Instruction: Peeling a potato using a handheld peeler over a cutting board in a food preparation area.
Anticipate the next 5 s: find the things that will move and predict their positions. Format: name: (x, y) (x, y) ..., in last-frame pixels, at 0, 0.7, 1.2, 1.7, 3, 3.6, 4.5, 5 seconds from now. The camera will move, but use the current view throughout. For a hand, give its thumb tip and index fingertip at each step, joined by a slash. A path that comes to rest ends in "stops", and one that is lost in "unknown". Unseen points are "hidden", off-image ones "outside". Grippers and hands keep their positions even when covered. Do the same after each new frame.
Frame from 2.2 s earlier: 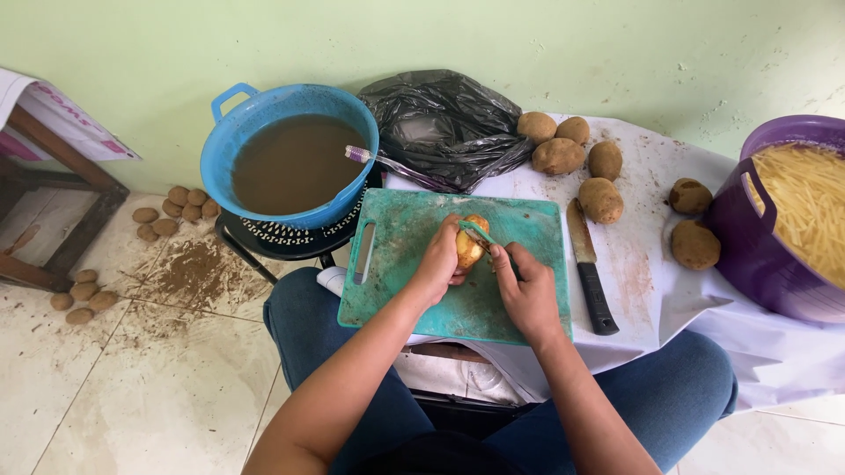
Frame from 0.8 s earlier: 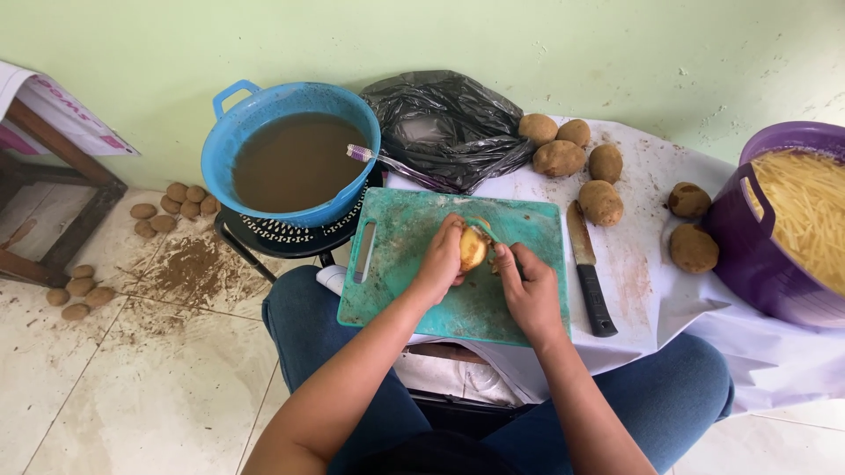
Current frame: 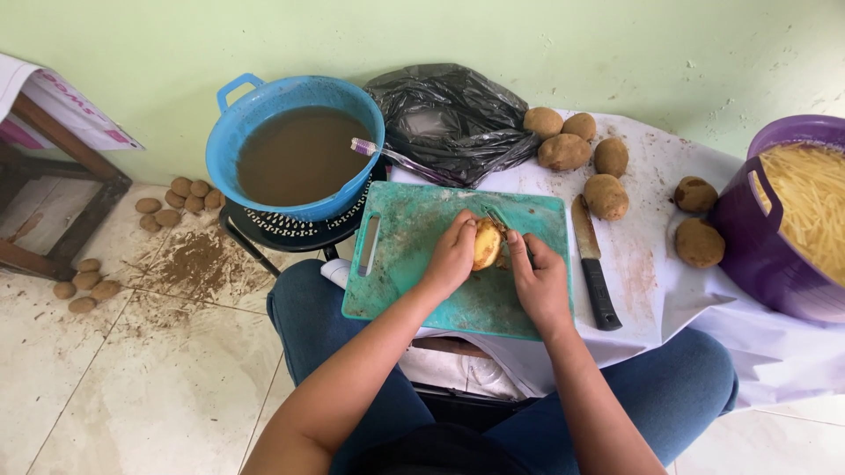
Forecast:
partly peeled potato: (485, 244) (480, 241) (483, 241) (477, 241) (474, 239) (480, 243) (448, 222) (459, 211)
green handheld peeler: (506, 228) (499, 230) (504, 227) (505, 233) (500, 233) (501, 223) (521, 250) (530, 223)
left hand: (470, 220)/(482, 228) (467, 216)/(476, 221) (471, 217)/(482, 220) (464, 218)/(478, 222) (459, 216)/(475, 220) (467, 221)/(481, 225) (453, 215)/(439, 210) (452, 191)/(467, 199)
right hand: (513, 238)/(515, 269) (509, 240)/(511, 268) (514, 234)/(515, 267) (517, 239)/(515, 272) (512, 237)/(512, 272) (512, 230)/(509, 262) (521, 257)/(521, 247) (534, 252)/(529, 243)

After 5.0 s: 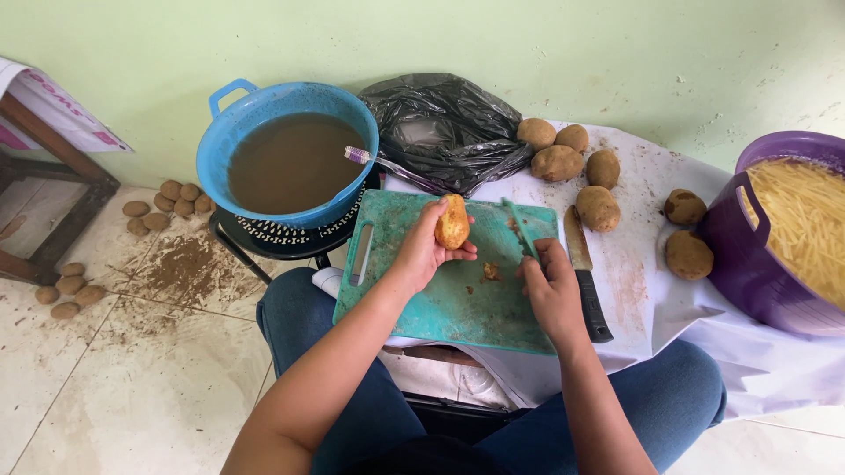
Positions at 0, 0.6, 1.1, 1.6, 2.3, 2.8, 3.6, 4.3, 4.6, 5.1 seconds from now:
partly peeled potato: (453, 222) (455, 232) (460, 244) (461, 246) (461, 239) (470, 235) stops
green handheld peeler: (523, 235) (473, 246) (486, 239) (485, 240) (483, 245) (492, 235) (485, 241) (478, 248) (491, 233) (494, 234)
left hand: (446, 202)/(461, 210) (440, 207)/(469, 237) (451, 215)/(470, 237) (455, 216)/(470, 227) (452, 217)/(469, 222) (460, 208)/(479, 209) (458, 212)/(475, 212) (450, 207)/(466, 211) (458, 211)/(469, 218) (460, 205)/(464, 218)
right hand: (527, 263)/(523, 254) (484, 261)/(478, 265) (494, 252)/(489, 258) (493, 255)/(491, 261) (494, 257)/(489, 265) (501, 249)/(491, 260) (493, 254)/(489, 263) (485, 259)/(483, 267) (500, 248)/(493, 258) (503, 252)/(497, 259)

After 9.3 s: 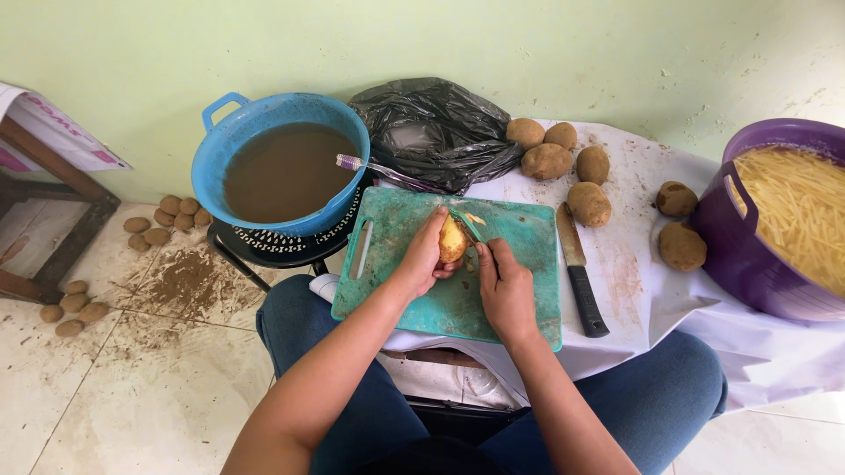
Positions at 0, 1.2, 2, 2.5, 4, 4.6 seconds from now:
left hand: (446, 211)/(455, 214) (442, 197)/(460, 217) (456, 208)/(468, 225) (440, 203)/(468, 223) (450, 218)/(470, 234) (436, 214)/(456, 216)

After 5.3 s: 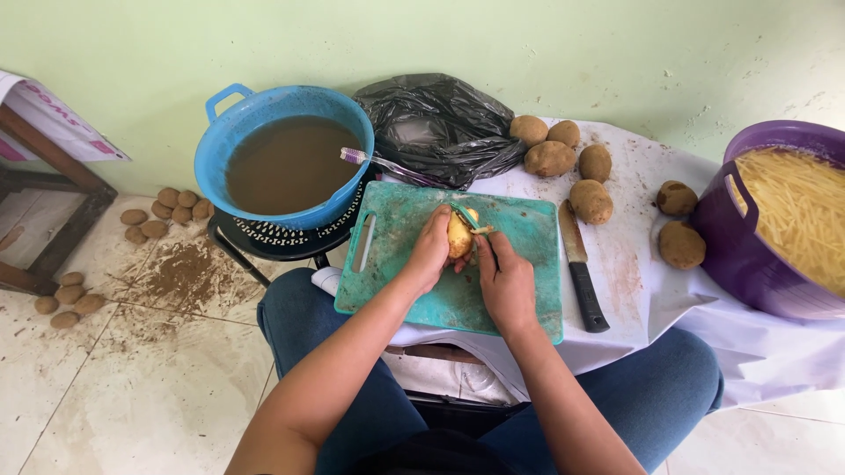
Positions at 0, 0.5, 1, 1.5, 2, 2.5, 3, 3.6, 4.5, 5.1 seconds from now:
partly peeled potato: (459, 234) (459, 236) (465, 240) (460, 235) (446, 228) (445, 228) (447, 228) (306, 131) (288, 97) (325, 172)
green handheld peeler: (475, 228) (476, 226) (487, 218) (510, 217) (493, 232) (492, 232) (467, 231) (502, 227) stops
left hand: (448, 208)/(459, 219) (451, 211)/(459, 222) (458, 215)/(471, 223) (450, 210)/(466, 215) (432, 206)/(446, 214) (430, 206)/(444, 213) (435, 214)/(444, 209) (329, 146)/(301, 114) (291, 86)/(293, 88) (332, 154)/(332, 160)
right hand: (478, 240)/(482, 243) (478, 239)/(482, 241) (491, 234)/(495, 234) (515, 228)/(506, 240) (476, 244)/(492, 263) (474, 245)/(487, 258) (476, 247)/(476, 258) (504, 238)/(498, 253) (502, 238)/(506, 258) (505, 236)/(499, 252)

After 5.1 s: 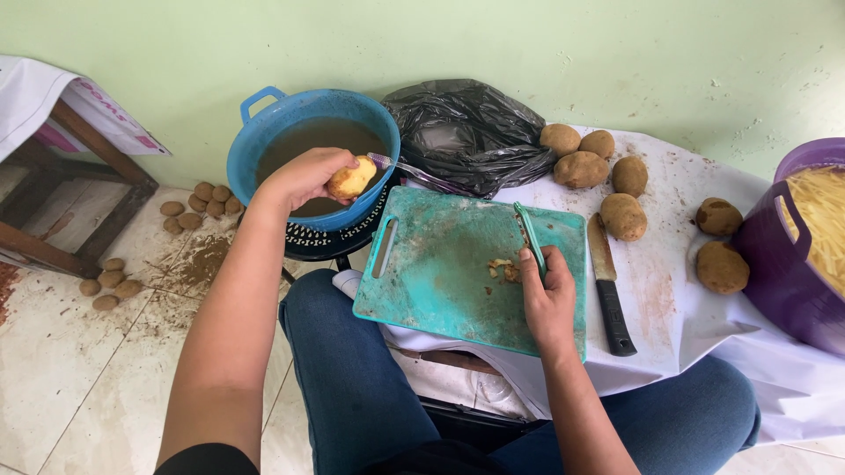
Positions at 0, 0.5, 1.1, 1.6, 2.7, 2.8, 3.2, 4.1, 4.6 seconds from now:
partly peeled potato: (351, 178) (407, 143) (485, 217) (486, 231) (490, 235) (490, 236) (499, 247) (494, 232) (499, 235)
green handheld peeler: (531, 237) (535, 233) (529, 229) (503, 244) (502, 249) (501, 249) (517, 240) (504, 248) (509, 245)
left hand: (358, 161)/(359, 166) (405, 120)/(418, 135) (486, 187)/(498, 200) (484, 200)/(500, 226) (484, 210)/(493, 227) (484, 209)/(494, 229) (496, 223)/(505, 227) (477, 212)/(488, 219) (484, 221)/(499, 229)
right hand: (530, 251)/(524, 267) (534, 249)/(528, 260) (543, 251)/(529, 254) (505, 263)/(509, 258) (507, 267)/(510, 265) (508, 266)/(512, 264) (521, 257)/(524, 255) (511, 262)/(512, 260) (512, 262)/(514, 261)

